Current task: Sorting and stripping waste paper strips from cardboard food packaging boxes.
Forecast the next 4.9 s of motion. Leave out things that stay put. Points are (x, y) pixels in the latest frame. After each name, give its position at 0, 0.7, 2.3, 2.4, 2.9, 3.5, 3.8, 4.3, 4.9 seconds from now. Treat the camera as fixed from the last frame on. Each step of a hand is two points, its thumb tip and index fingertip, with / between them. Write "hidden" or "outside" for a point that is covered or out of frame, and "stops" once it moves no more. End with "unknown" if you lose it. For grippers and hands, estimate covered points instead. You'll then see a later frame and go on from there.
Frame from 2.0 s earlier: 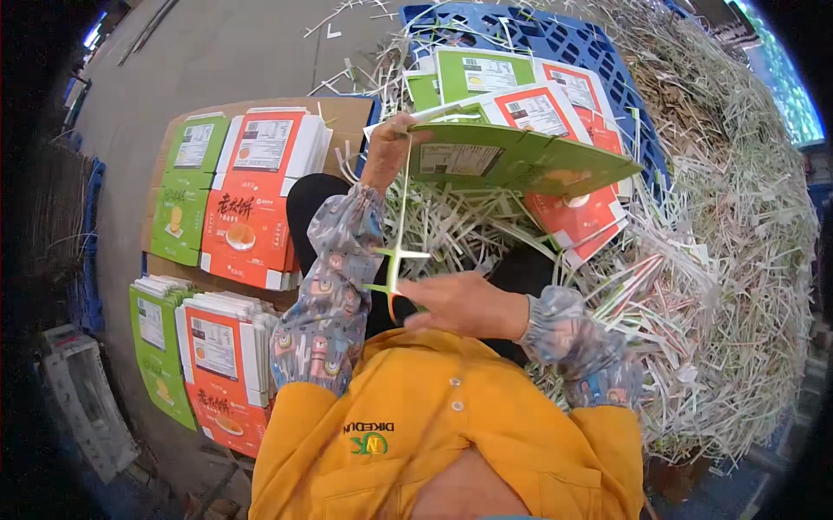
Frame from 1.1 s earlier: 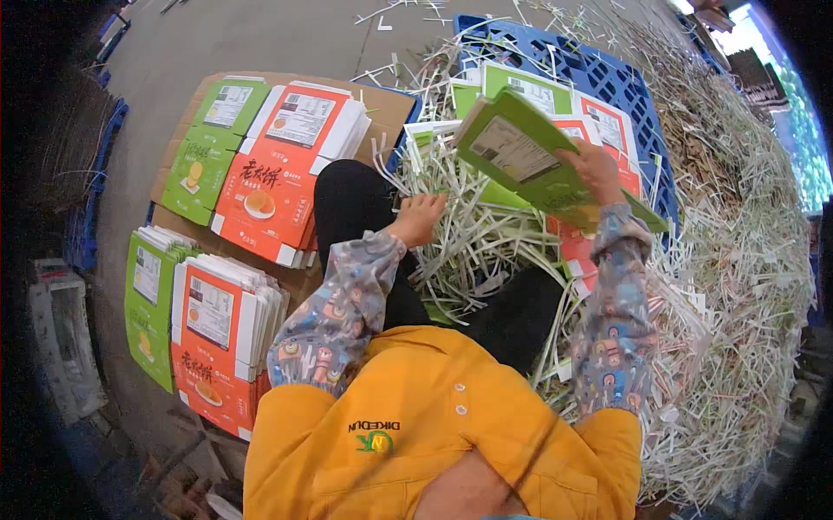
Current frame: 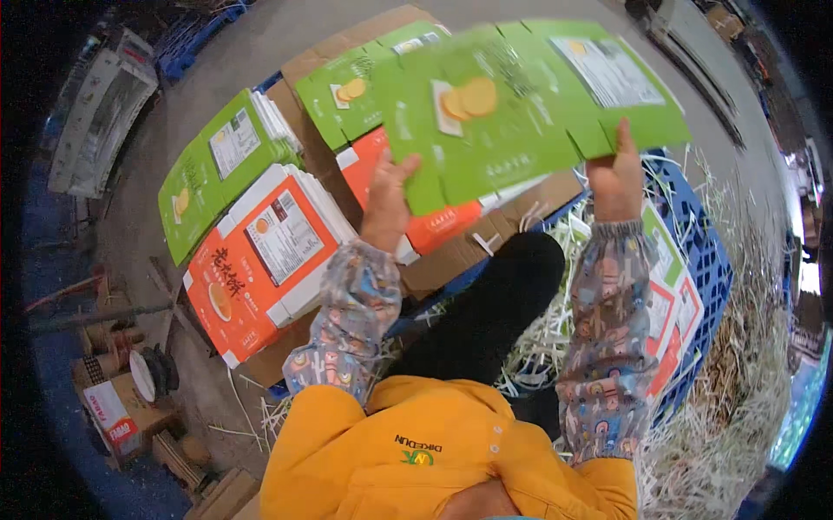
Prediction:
green flat cardboard box blanks: (521, 107) (400, 92) (496, 139) stops
orange flat cardboard box blanks: (655, 325) (655, 325) (637, 365) (623, 353) (643, 386) (611, 381) (610, 380) (612, 377) (634, 385)
left hand: (419, 154)/(418, 136) (328, 135)/(330, 132) (577, 238)/(584, 226) (570, 243)/(577, 234) (608, 345)/(606, 334) (563, 367)/(565, 360) (561, 364)/(563, 357) (562, 373)/(560, 369) (580, 382)/(581, 368)
right hand: (631, 124)/(618, 116) (620, 302)/(613, 304) (604, 416)/(602, 410) (582, 411)/(580, 411) (608, 428)/(612, 427) (580, 446)/(573, 452) (600, 457)/(597, 453) (615, 446)/(611, 439) (592, 439)/(585, 426)

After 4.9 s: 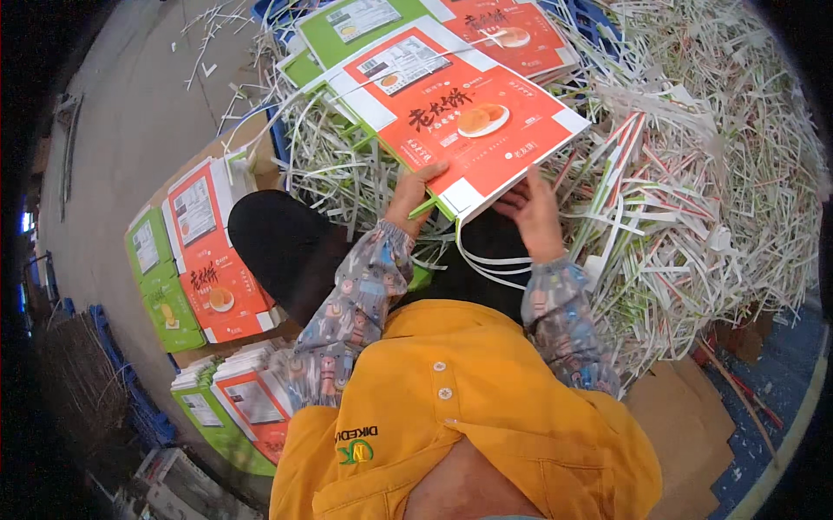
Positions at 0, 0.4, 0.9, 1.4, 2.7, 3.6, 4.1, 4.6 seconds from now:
orange flat cardboard box blanks: (445, 101) (453, 93) (479, 100) (467, 97) (453, 105) (438, 110) (437, 109) (430, 110)
right hand: (536, 169)/(516, 169) (523, 173)/(505, 171) (535, 199)/(515, 195) (546, 172)/(526, 173) (529, 181)/(530, 200) (509, 191)/(514, 200) (501, 190)/(509, 202) (499, 192)/(489, 205)

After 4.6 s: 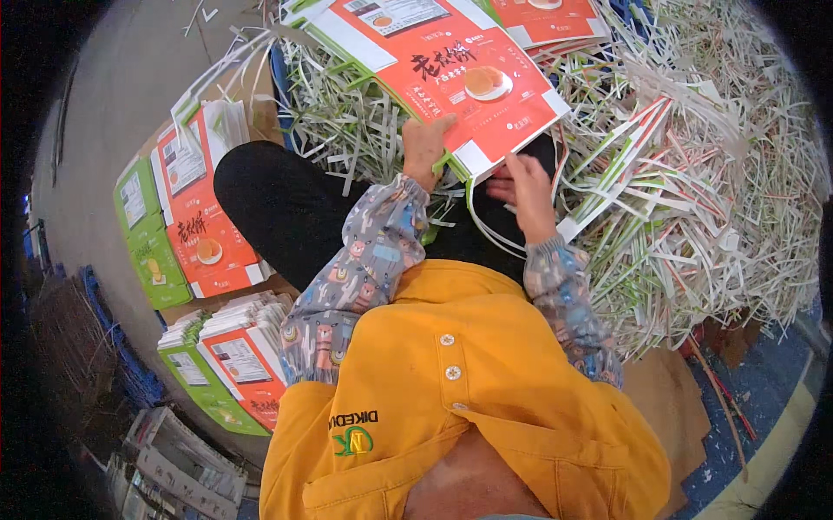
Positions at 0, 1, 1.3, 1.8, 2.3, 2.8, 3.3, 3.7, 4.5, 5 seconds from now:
orange flat cardboard box blanks: (449, 57) (418, 38) (431, 48) (441, 56) (553, 36) (558, 51) (593, 75) (610, 97) (463, 73) (438, 84)
bunch of long waste paper trimmings: hidden hidden hidden (257, 85) (331, 70) (352, 76) (331, 68) (355, 60) (271, 32) (271, 32)
left hand: (454, 116)/(449, 106) (390, 90)/(392, 84) (429, 100)/(428, 91) (451, 151)/(441, 172) (374, 191)/(365, 169) (465, 83)/(425, 74) (395, 64)/(398, 21) (332, 39)/(332, 38) (382, 131)/(386, 138) (408, 140)/(403, 127)
right hand: (516, 151)/(503, 164) (591, 164)/(605, 153) (530, 139)/(514, 130) (516, 108)/(518, 98) (655, 104)/(646, 90) (647, 129)/(648, 113) (700, 184)/(684, 153) (742, 244)/(721, 203) (510, 159)/(514, 142) (586, 105)/(593, 100)

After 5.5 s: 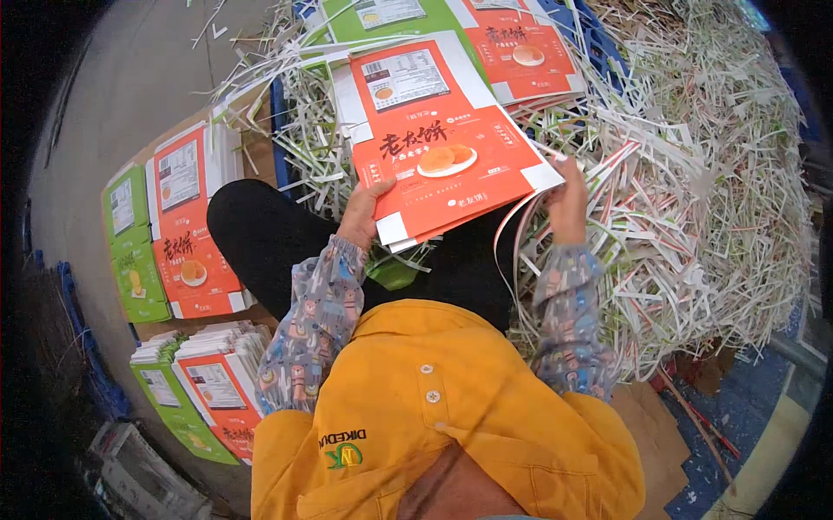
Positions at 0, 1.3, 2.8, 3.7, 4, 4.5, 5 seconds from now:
orange flat cardboard box blanks: (423, 133) (312, 149) (281, 198) (278, 210) (281, 204) stops
bunch of short white paper offcuts: hidden hidden (443, 83) (429, 75) (427, 69) (422, 80) (476, 59)
left hand: (393, 179)/(392, 169) (225, 185)/(231, 158) (212, 240)/(213, 219) (222, 254)/(220, 235) stops
right hand: (570, 163)/(561, 156) (707, 124)/(708, 130) (474, 89)/(462, 97) (476, 106)/(458, 99) (466, 67)/(468, 56) (386, 103)/(395, 97) (489, 23)/(497, 20)

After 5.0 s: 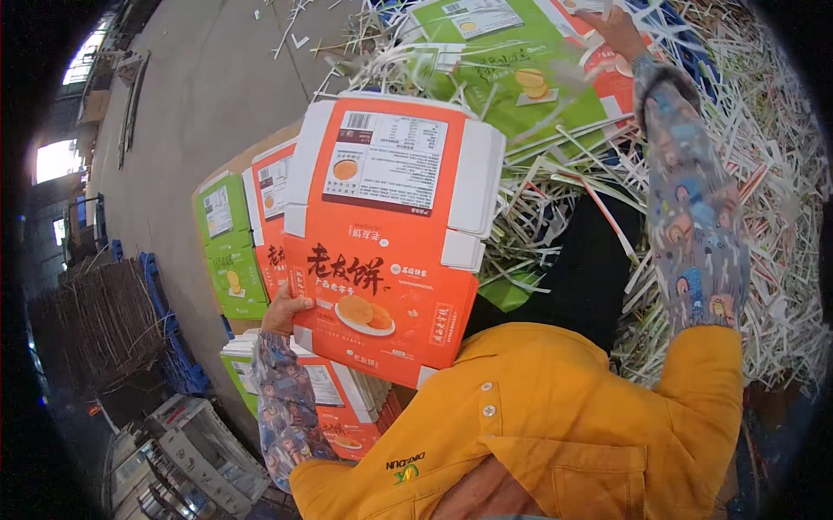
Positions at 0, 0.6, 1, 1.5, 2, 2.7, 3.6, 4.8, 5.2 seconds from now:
orange flat cardboard box blanks: (375, 250) (375, 245) (356, 256) (461, 82) (536, 94) (536, 100) (489, 38) (302, 228) (285, 243)
bunch of short white paper offcuts: (573, 71) (547, 71) (566, 92) hidden hidden hidden hidden hidden hidden
left hand: (312, 303)/(310, 274) (312, 300)/(309, 273) (291, 323)/(290, 287) (399, 139)/(410, 110) (450, 129)/(425, 95) (457, 138)/(444, 125) (381, 163)/(358, 141) (319, 295)/(317, 290) (319, 298)/(303, 302)
right hand: (582, 27)/(589, 21) (559, 88)/(564, 84) (570, 92)/(576, 85) (672, 94)/(684, 79) (574, 82)/(569, 66) (578, 85)/(572, 62) outside (508, 124)/(510, 111) (539, 82)/(555, 58)

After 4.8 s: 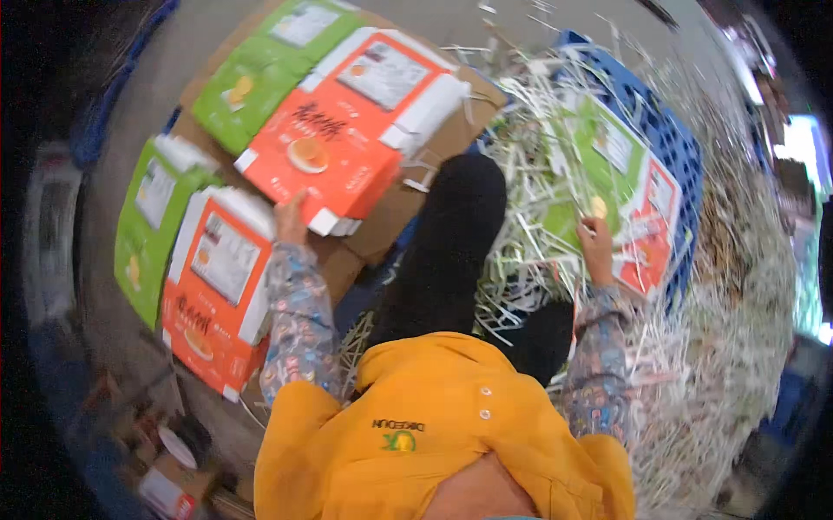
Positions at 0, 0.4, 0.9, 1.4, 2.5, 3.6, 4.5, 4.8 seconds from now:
tangle of waste paper strips: (527, 247) (527, 247) (517, 243) (506, 269) (499, 245) (577, 393) (577, 393) (565, 406)
left hand: (305, 190)/(302, 183) (335, 195)/(313, 181) (468, 193)/(468, 174) (455, 190)/(455, 171) (409, 186)/(402, 168) (438, 188)/(434, 169) (512, 275)/(514, 255) (483, 304)/(480, 296)
right hand: (581, 229)/(587, 224) (600, 222)/(620, 220) (589, 193)/(611, 195) (506, 269)/(514, 255) (458, 242)/(498, 229) (657, 427)/(665, 418) (593, 310)/(600, 305) (565, 415)/(568, 409)

